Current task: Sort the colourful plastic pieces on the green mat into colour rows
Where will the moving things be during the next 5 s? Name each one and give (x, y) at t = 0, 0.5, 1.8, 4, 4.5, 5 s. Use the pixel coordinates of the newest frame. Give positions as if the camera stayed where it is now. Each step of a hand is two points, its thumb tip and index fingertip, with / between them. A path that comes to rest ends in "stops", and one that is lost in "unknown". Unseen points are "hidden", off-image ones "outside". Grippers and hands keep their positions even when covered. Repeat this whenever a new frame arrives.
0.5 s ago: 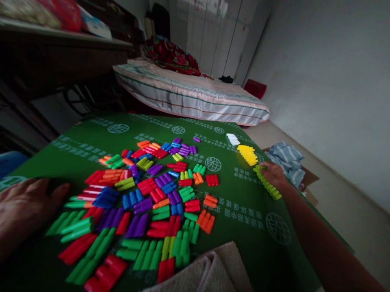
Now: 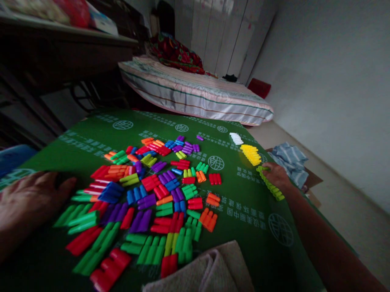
lime green plastic piece: (181, 155) (181, 155) (220, 165) (267, 174) stops
right hand: (264, 171)/(261, 166) (263, 168)/(263, 163) (217, 168)/(219, 166) (268, 177)/(271, 168) (268, 177)/(271, 168) (267, 170)/(268, 168)

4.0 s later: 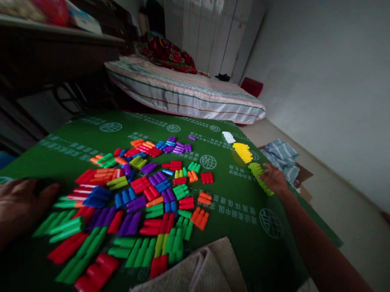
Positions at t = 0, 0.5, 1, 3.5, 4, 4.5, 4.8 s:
lime green plastic piece: (179, 174) (179, 174) (179, 174) (264, 178) (264, 177) (261, 176) hidden
right hand: (260, 174)/(262, 165) (260, 174)/(263, 165) (258, 168)/(260, 165) (264, 180)/(265, 175) (264, 179)/(266, 175) (261, 171)/(262, 172) (212, 176)/(211, 176)

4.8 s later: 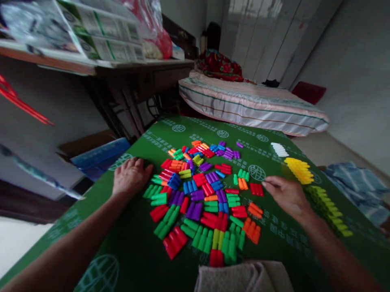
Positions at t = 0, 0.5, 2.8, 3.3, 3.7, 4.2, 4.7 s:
lime green plastic piece: (198, 161) (195, 161) (323, 186) (323, 186) (324, 193) stops
right hand: (265, 183)/(262, 183) (197, 163)/(192, 158) (321, 187)/(323, 186) (321, 187)/(324, 188) (327, 182)/(325, 186) (222, 206)/(216, 207) (226, 237)/(222, 247)

